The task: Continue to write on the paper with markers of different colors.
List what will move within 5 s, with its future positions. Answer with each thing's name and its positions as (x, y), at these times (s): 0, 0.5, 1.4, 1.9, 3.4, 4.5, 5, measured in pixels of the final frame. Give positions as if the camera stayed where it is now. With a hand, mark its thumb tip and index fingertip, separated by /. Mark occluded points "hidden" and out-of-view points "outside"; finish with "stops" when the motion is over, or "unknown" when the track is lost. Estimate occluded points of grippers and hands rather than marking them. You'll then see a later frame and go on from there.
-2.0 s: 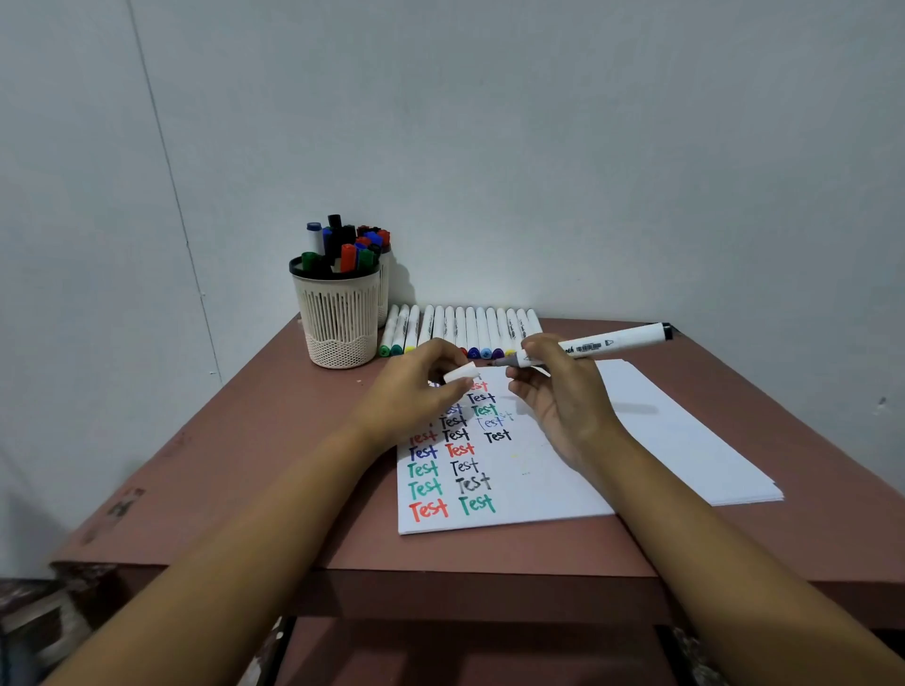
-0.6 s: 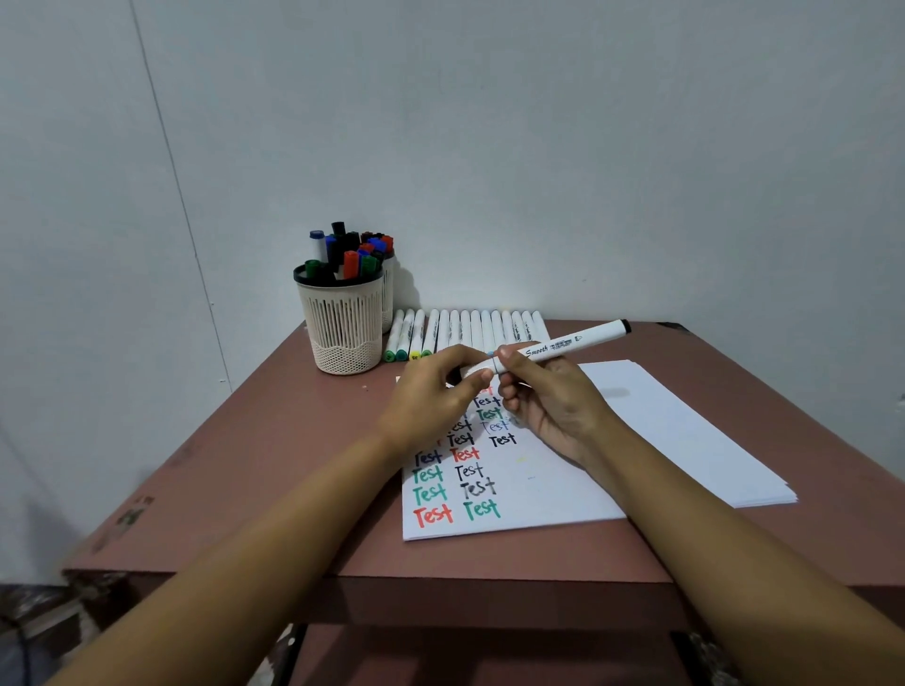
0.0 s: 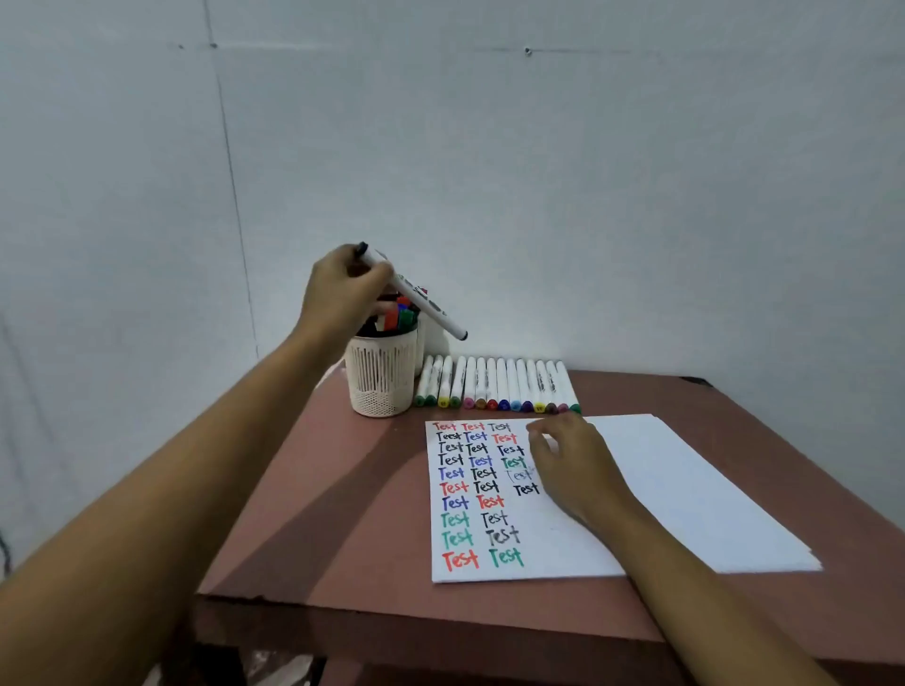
white marker with black ends: (413, 293) (359, 276) (366, 305) stops
white marker with green ends: (567, 386) (567, 386) (567, 386) (565, 383) (550, 410) (584, 430) (578, 432)
white cap with black end: (369, 255) (354, 243) (365, 298) stops
white cap with green end: hidden hidden hidden hidden (500, 419) (438, 415) (441, 417)
left hand: (384, 267)/(387, 262) (357, 247)/(354, 228) (466, 422)/(463, 407) (467, 422)/(465, 405) (501, 424)/(501, 407) (450, 408)/(441, 391) (450, 414)/(447, 403)
right hand: (536, 426)/(528, 421) (521, 441)/(515, 428) (534, 420)/(536, 437) (588, 407)/(589, 409) (524, 402)/(519, 416) (535, 447)/(551, 452) (529, 449)/(548, 460)

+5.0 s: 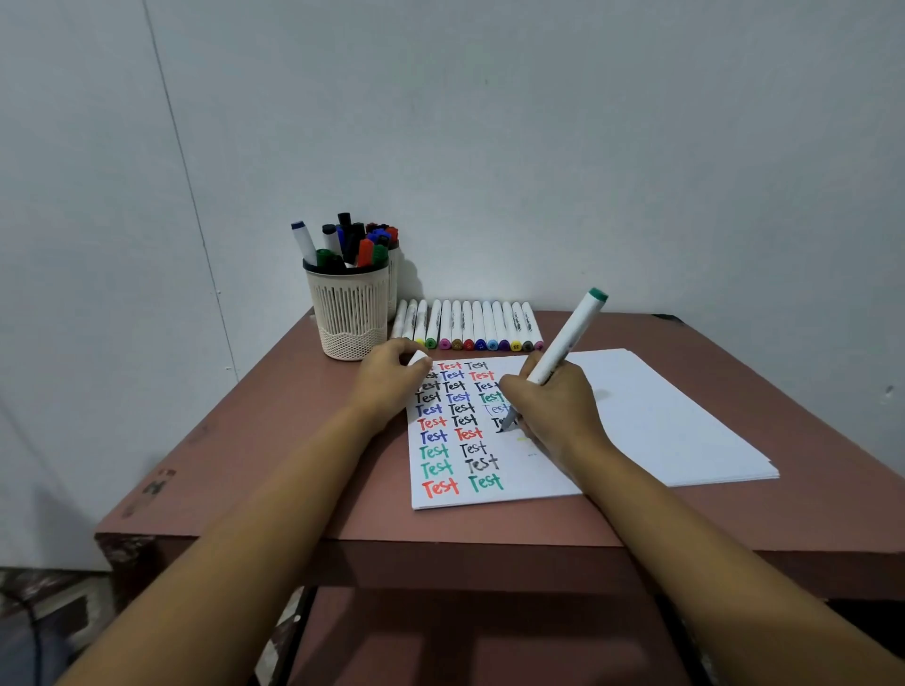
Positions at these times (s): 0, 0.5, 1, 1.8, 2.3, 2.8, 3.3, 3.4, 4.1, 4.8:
white marker with green ends: (557, 354) (552, 354) (560, 353) (564, 350) (562, 349) (593, 346) (591, 348) (582, 348) (551, 346) (543, 343)
white cap with green end: (417, 358) (418, 358) (418, 359) (419, 359) (419, 358) (422, 349) (456, 360) (461, 360) (473, 358) (469, 349)
left hand: (426, 353)/(423, 344) (428, 354)/(426, 345) (427, 353)/(426, 344) (428, 354)/(426, 344) (428, 354)/(427, 344) (430, 345)/(433, 340) (465, 356)/(472, 338) (470, 359)/(473, 348) (477, 352)/(487, 366) (475, 345)/(483, 353)
right hand: (507, 383)/(526, 391) (506, 382)/(525, 391) (514, 380)/(526, 389) (521, 374)/(529, 385) (532, 371)/(545, 385) (537, 356)/(547, 369) (530, 346)/(527, 352) (524, 346)/(522, 351) (503, 337)/(496, 343) (499, 333)/(493, 348)

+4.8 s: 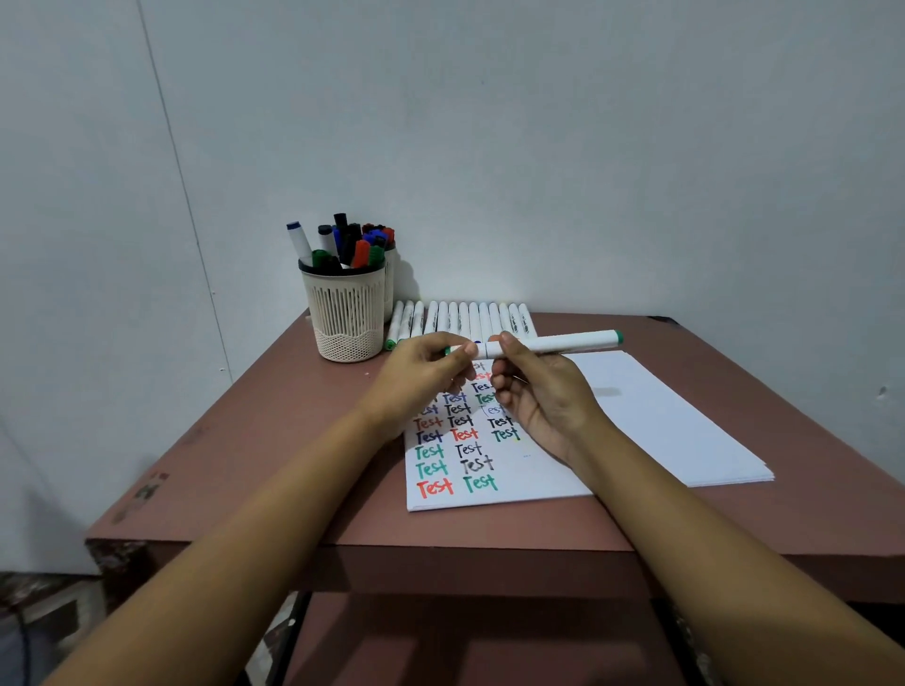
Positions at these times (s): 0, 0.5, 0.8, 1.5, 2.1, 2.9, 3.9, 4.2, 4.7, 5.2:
white marker with green ends: (540, 345) (371, 244) (325, 190) (351, 235) (348, 249) stops
white marker with pink ends: (527, 321) (527, 321) (527, 321) (527, 321) (529, 316) (548, 302) (527, 343) (529, 342) (572, 347) (568, 359)
white cap with green end: (465, 351) (323, 215) (276, 130) (351, 232) (347, 240) stops
white cap with pink end: hidden hidden hidden hidden hidden (526, 292) (475, 365) (460, 362) (437, 357) (416, 353)
left hand: (472, 347)/(479, 355) (335, 213)/(340, 210) (277, 116)/(275, 100) (353, 241)/(340, 219) (450, 365)/(444, 355) (442, 353)/(433, 333) (491, 369)/(472, 374) (490, 364)/(478, 352) (409, 343)/(432, 341) (427, 351)/(416, 337)
right hand: (496, 335)/(490, 351) (500, 374)/(494, 364) (487, 387)/(485, 381) (485, 387)/(483, 375) (541, 328)/(540, 348) (578, 311)/(576, 315) (505, 331)/(504, 357) (508, 329)/(504, 351) (525, 336)/(538, 342) (504, 394)/(525, 400)

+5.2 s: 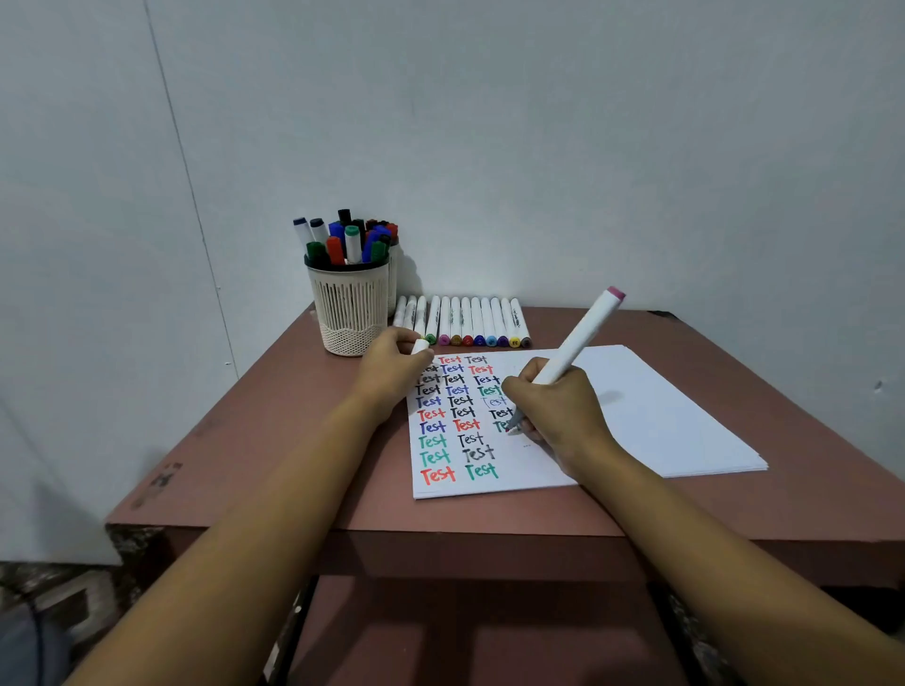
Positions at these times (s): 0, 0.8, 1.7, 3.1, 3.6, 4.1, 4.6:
white marker with pink ends: (568, 352) (559, 354) (559, 353) (569, 348) (595, 350) (586, 316) (564, 325)
white cap with pink end: (420, 347) (422, 347) (423, 348) (424, 349) (429, 350) (444, 351) (470, 354)
left hand: (431, 345)/(419, 332) (433, 346)/(426, 336) (434, 347)/(427, 338) (433, 349)/(425, 339) (435, 346)/(433, 340) (453, 345)/(448, 335) (481, 354)/(483, 344)
right hand: (506, 386)/(526, 392) (503, 389)/(516, 395) (505, 387)/(516, 399) (523, 377)/(533, 391) (534, 373)/(545, 382) (526, 334)/(528, 339) (504, 334)/(505, 338)

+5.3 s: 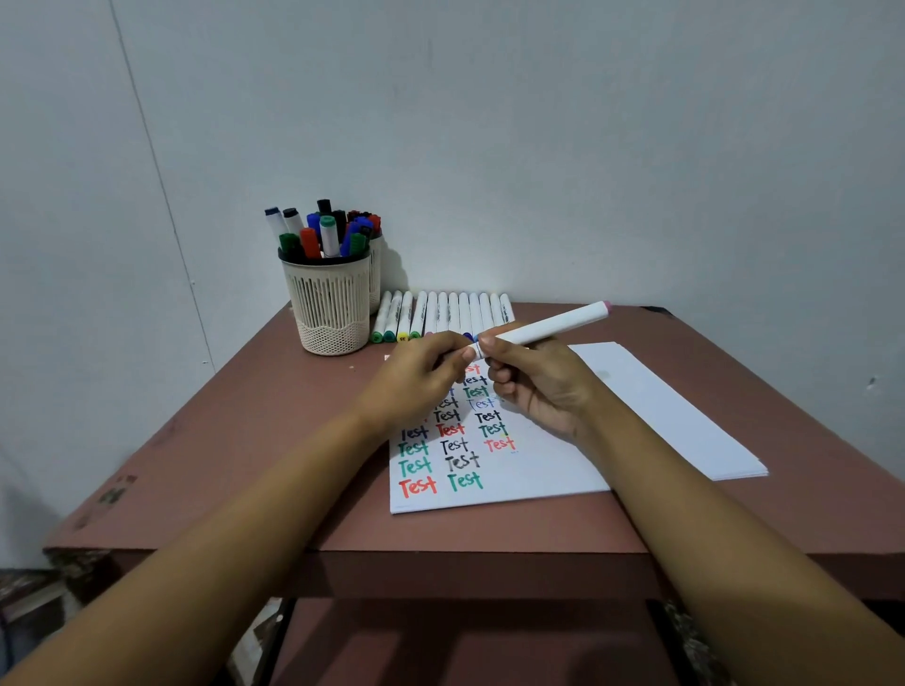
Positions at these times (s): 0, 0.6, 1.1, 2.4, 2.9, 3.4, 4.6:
white marker with pink ends: (534, 331) (463, 311) (336, 183) (319, 220) stops
white marker with gray ends: (508, 308) (508, 308) (508, 308) (508, 308) (507, 307) (491, 299) (515, 338)
white cap with pink end: (471, 351) (397, 298) (296, 106) (319, 220) stops
white cap with gray end: hidden hidden hidden hidden (503, 296) (436, 294) hidden
left hand: (472, 347)/(475, 355) (417, 295)/(419, 301) (312, 105)/(300, 92) (419, 363)/(413, 348) (418, 364)/(415, 351) (416, 345)/(418, 302) (471, 359)/(453, 329)
right hand: (476, 341)/(482, 342) (533, 301)/(522, 319) (489, 378)/(483, 374) (513, 332)/(514, 351) (526, 336)/(524, 334) (552, 308)/(542, 318) (510, 311)/(506, 336)

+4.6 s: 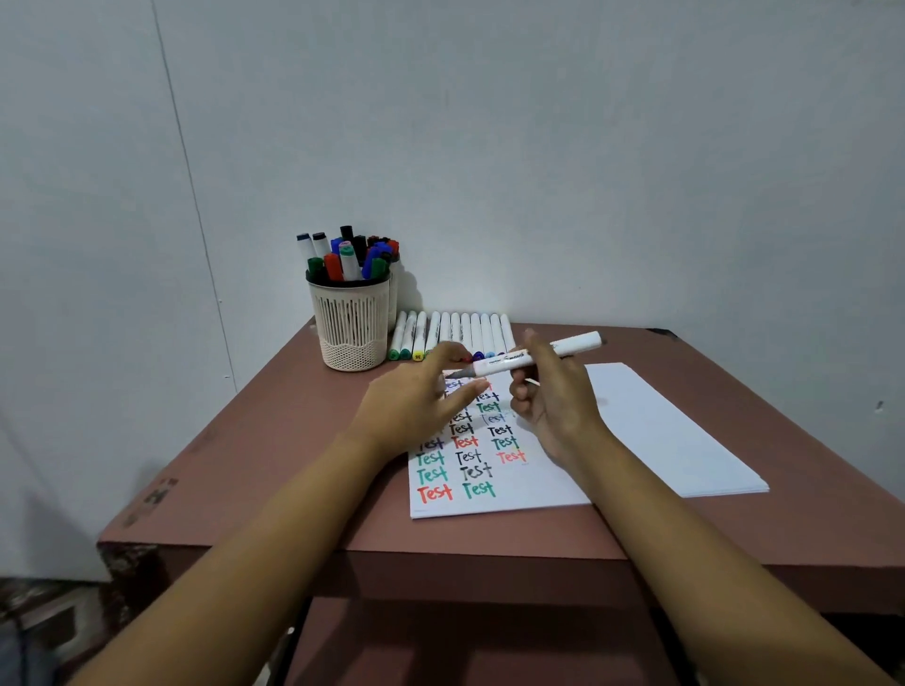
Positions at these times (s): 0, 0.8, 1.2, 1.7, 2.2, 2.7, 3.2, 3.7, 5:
white marker with gray ends: (527, 356) (555, 376) (551, 380) (552, 380) (585, 380) (569, 384) (574, 383) (578, 382) (607, 370)
left hand: (485, 376)/(468, 348) (409, 362)/(417, 353) (412, 365)/(421, 359) (412, 365)/(420, 358) (413, 366)/(421, 360) (413, 367)/(422, 360) (414, 367)/(422, 360) (415, 369)/(422, 361) (428, 358)/(436, 342)
right hand: (522, 332)/(518, 355) (500, 400)/(517, 419) (504, 409)/(520, 424) (504, 405)/(521, 420) (522, 395)/(546, 413) (519, 409)/(543, 423) (527, 405)/(548, 423) (532, 401)/(550, 420) (531, 348)/(546, 390)

